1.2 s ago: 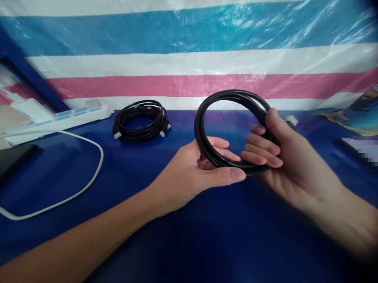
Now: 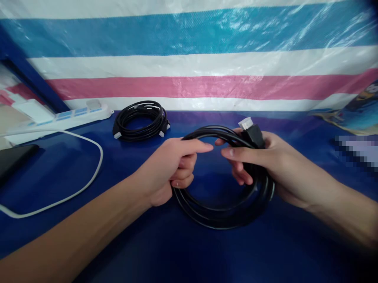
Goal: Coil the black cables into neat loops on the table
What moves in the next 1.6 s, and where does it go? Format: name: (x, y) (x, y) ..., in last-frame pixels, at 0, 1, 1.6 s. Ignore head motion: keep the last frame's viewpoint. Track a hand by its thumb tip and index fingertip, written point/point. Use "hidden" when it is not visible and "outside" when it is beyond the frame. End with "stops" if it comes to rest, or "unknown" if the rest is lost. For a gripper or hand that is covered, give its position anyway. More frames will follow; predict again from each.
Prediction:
black HDMI cable coil: (223, 177) (224, 193) (225, 156)
left hand: (213, 146)/(182, 157) (223, 151)/(207, 163) (190, 139)/(191, 153)
right hand: (216, 152)/(222, 155) (218, 154)/(222, 160) (225, 130)/(212, 135)

